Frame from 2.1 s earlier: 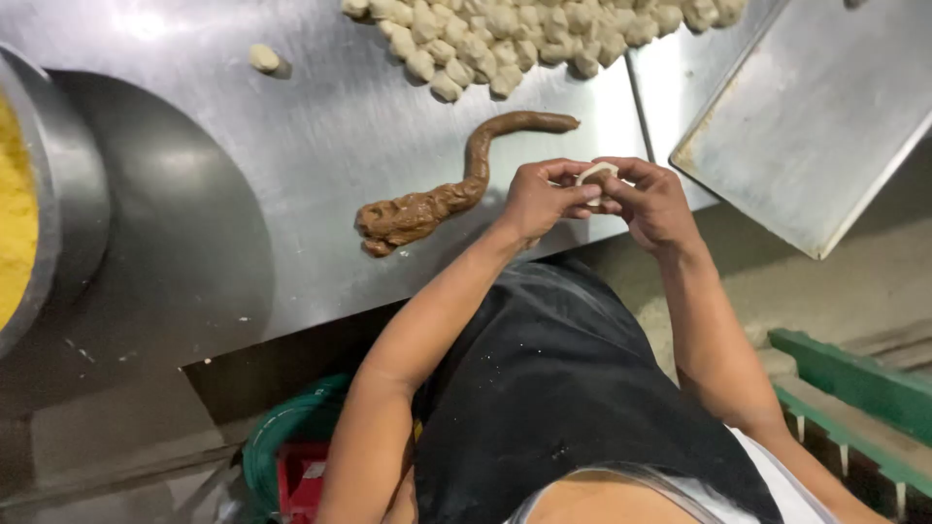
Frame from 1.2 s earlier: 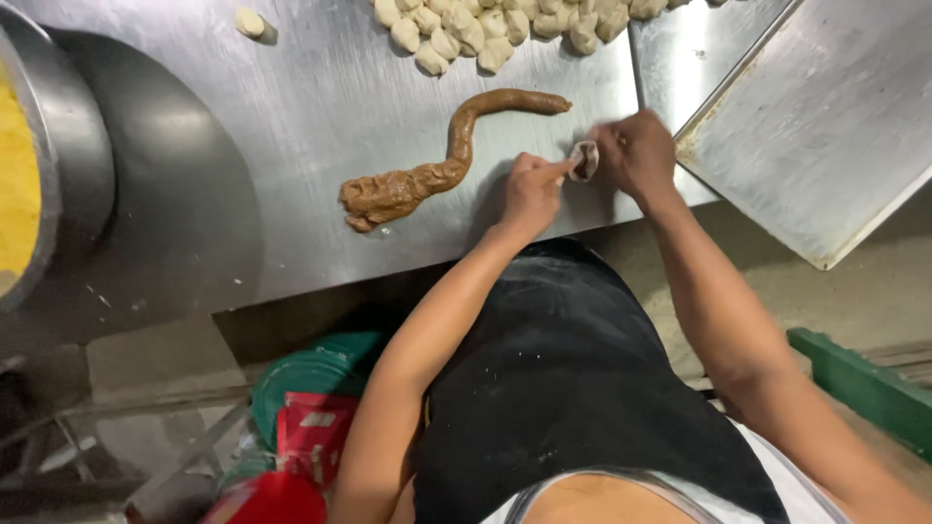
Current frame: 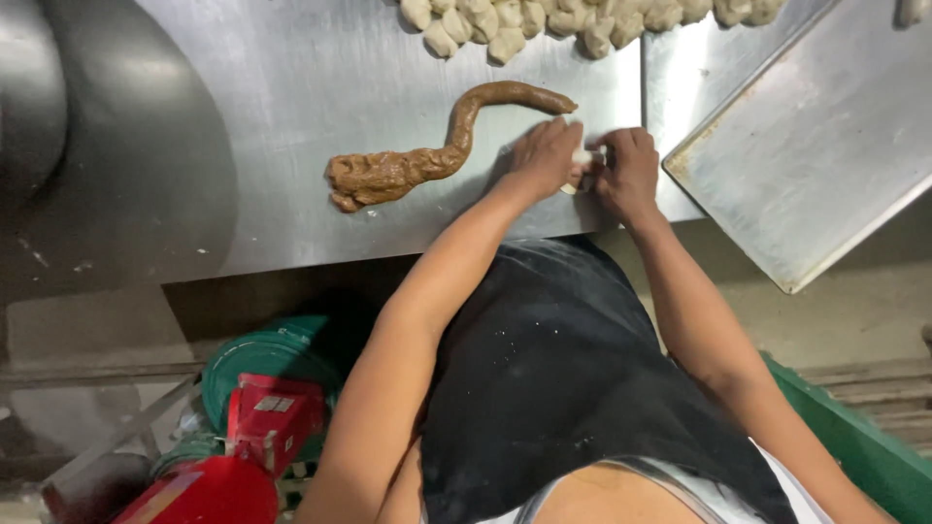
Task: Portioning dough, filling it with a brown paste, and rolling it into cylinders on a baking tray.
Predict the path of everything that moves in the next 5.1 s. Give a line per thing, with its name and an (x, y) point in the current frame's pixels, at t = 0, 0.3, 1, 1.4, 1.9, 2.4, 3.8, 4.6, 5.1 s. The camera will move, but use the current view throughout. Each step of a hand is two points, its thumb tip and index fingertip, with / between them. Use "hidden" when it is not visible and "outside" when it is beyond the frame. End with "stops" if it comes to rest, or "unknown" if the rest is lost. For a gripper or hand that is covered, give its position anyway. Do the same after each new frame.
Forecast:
pale dough piece: (582, 164) (592, 170) (562, 187) (593, 144) (723, 170) outside hidden hidden hidden
pale dough piece: hidden hidden hidden hidden (480, 54) (427, 161) (368, 217) (359, 267) (538, 150)
left hand: (584, 170)/(576, 151) (576, 175)/(577, 160) (499, 189)/(486, 174) (455, 149)/(442, 141) (472, 71)/(453, 78) (406, 173)/(403, 154) (364, 235)/(364, 210) (353, 267)/(347, 254) (547, 163)/(543, 133)
right hand: (589, 165)/(600, 155) (597, 179)/(591, 167) (532, 217)/(581, 172) (571, 149)/(620, 111) (745, 164)/(724, 149) outside (585, 168)/(584, 124) (590, 129)/(595, 121) (546, 177)/(549, 155)

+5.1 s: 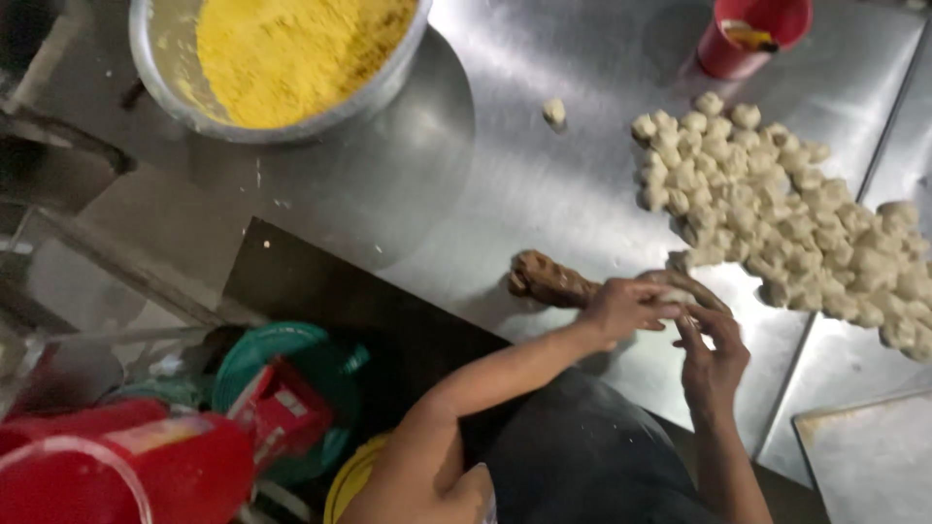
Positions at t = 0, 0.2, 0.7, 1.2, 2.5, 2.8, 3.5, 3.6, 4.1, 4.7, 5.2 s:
pale dough piece: (674, 298) (689, 324) (710, 351) (652, 326) (668, 328) (675, 331) (671, 342) (674, 341) (676, 352) (680, 366) (904, 478)
left hand: (675, 310)/(673, 290) (690, 330)/(690, 315) (704, 349)/(717, 342) (646, 324)/(637, 322) (661, 314)/(670, 305) (669, 329)/(669, 314) (659, 344)/(667, 333) (650, 346)/(668, 332) (531, 313)/(522, 304) (660, 266)/(673, 262) (651, 254)/(643, 237)
right hand: (681, 318)/(685, 305) (699, 338)/(693, 318) (729, 367)/(730, 372) (667, 337)/(676, 331) (696, 329)/(697, 314) (688, 334)/(698, 321) (680, 351)/(679, 336) (669, 358)/(678, 334) (696, 307)/(771, 307) (686, 376)/(693, 362) (901, 487)/(908, 474)

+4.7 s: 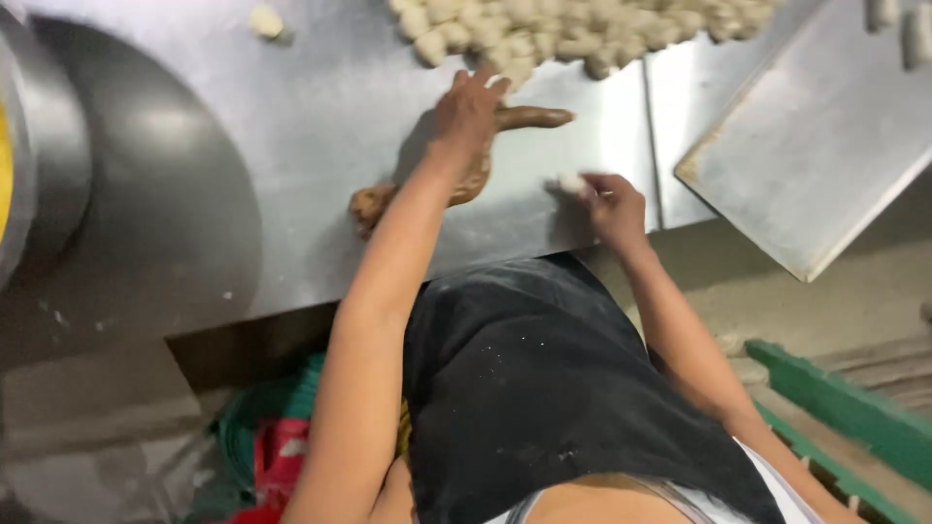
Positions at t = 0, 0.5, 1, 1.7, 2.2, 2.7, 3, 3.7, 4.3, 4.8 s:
pale dough piece: (574, 185) (812, 145) outside hidden hidden hidden hidden hidden hidden hidden
pale dough piece: hidden (462, 104) (436, 187) (345, 279) (358, 192) (547, 150) (597, 145) (525, 174) (523, 161) hidden
left hand: (495, 100)/(505, 85) (455, 112)/(438, 97) (427, 191)/(429, 178) (343, 282)/(334, 270) (370, 201)/(355, 182) (554, 161)/(553, 137) (595, 141)/(590, 135) (513, 174)/(515, 162) (501, 163)/(508, 146) (474, 175)/(472, 168)
right hand: (584, 191)/(584, 172) (818, 155)/(822, 136) outside (492, 138)/(484, 123) (551, 139)/(555, 106) (567, 157)/(563, 127) (597, 148)/(600, 136) (535, 166)/(539, 161) (538, 133)/(551, 125) (480, 149)/(497, 95)

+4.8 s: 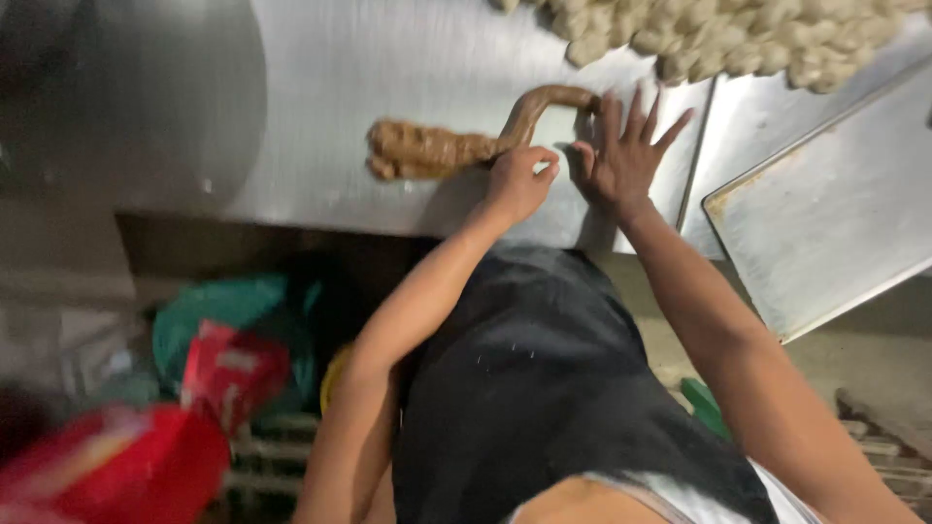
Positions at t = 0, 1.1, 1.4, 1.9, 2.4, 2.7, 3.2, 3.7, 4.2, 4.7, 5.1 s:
pale dough piece: hidden (612, 175) (615, 175) (618, 171) (621, 167) (622, 165) (863, 196) outside (919, 170) stops
pale dough piece: hidden hidden hidden hidden hidden hidden (477, 57) (485, 119) (459, 158) (382, 231) (449, 154)
left hand: (557, 160)/(557, 154) (591, 175)/(594, 154) (593, 178)/(600, 162) (575, 181)/(576, 161) (507, 134)/(493, 121) (536, 10)/outside (470, 70)/(461, 41) (481, 129)/(474, 106) (460, 158)/(452, 136) (376, 239)/(368, 221) (462, 143)/(461, 142)
right hand: (576, 138)/(614, 90) (624, 178)/(620, 154) (620, 176)/(616, 159) (597, 220)/(601, 180) (592, 124)/(645, 83) (629, 184)/(637, 167) (828, 203)/(810, 180) (881, 154)/(888, 149) (626, 114)/(630, 99) (612, 137)/(621, 126) (597, 191)/(591, 175)

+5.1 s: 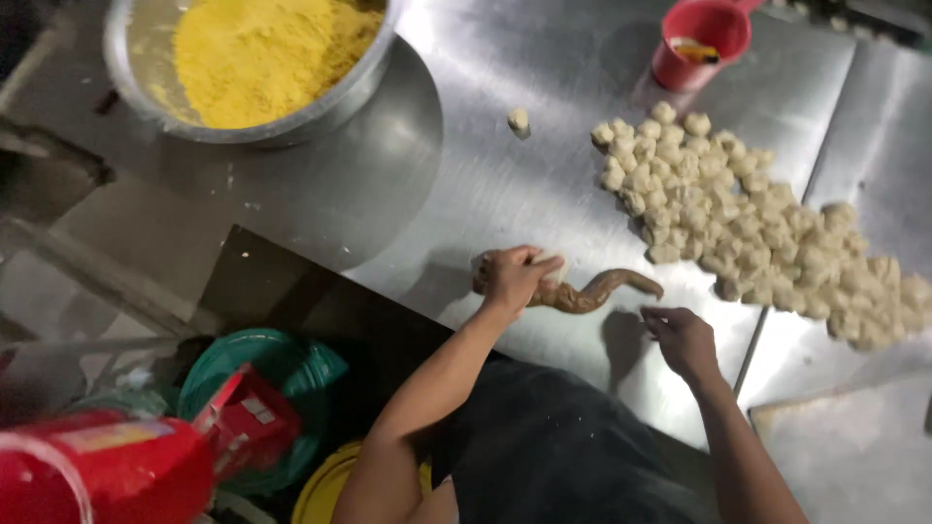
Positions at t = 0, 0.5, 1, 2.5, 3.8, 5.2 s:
pale dough piece: (545, 265) (666, 307) (633, 327) (663, 325) (651, 334) (642, 347)
left hand: (559, 258)/(554, 260) (663, 322)/(671, 298) (624, 321)/(618, 315) (645, 329)/(660, 327) (656, 326)/(655, 319) (624, 340)/(622, 319)
right hand: (653, 324)/(648, 312) (682, 317)/(695, 306) (646, 334)/(648, 325) (678, 328)/(683, 327) (656, 330)/(666, 326) (637, 373)/(650, 344)

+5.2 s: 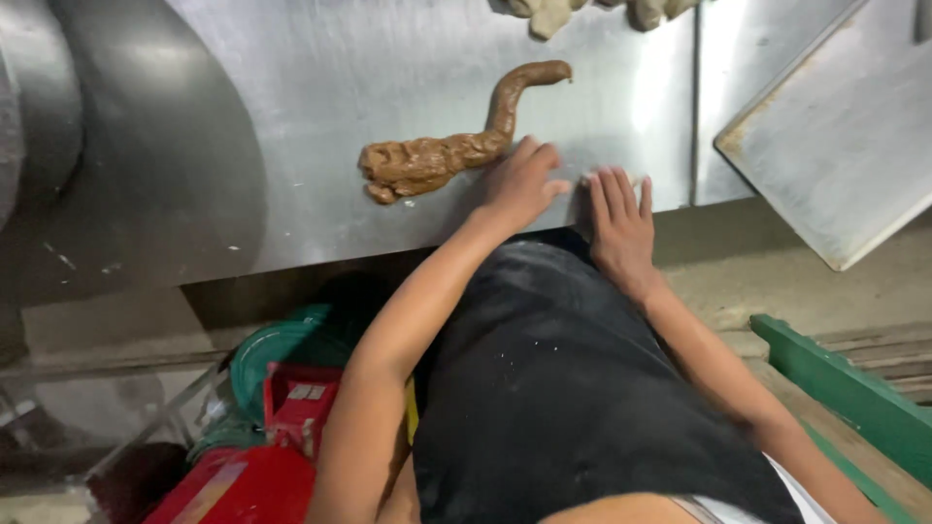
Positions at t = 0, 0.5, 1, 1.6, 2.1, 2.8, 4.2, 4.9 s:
pale dough piece: (588, 179) (587, 107) (674, 156) outside outside stops
pale dough piece: hidden hidden hidden hidden hidden (396, 39) (512, 158) (559, 162)
left hand: (562, 187)/(550, 165) (473, 223)/(458, 215) (532, 196)/(521, 189) (561, 195)/(550, 191) (524, 78)/(511, 81) (429, 46)/(368, 26) (517, 176)/(518, 143) (556, 159)/(538, 157)
right hand: (594, 209)/(595, 173) (570, 98)/(625, 32) (684, 149)/(680, 132) outside (912, 132)/outside (645, 134)/(654, 117) (526, 169)/(523, 156) (574, 175)/(572, 163)

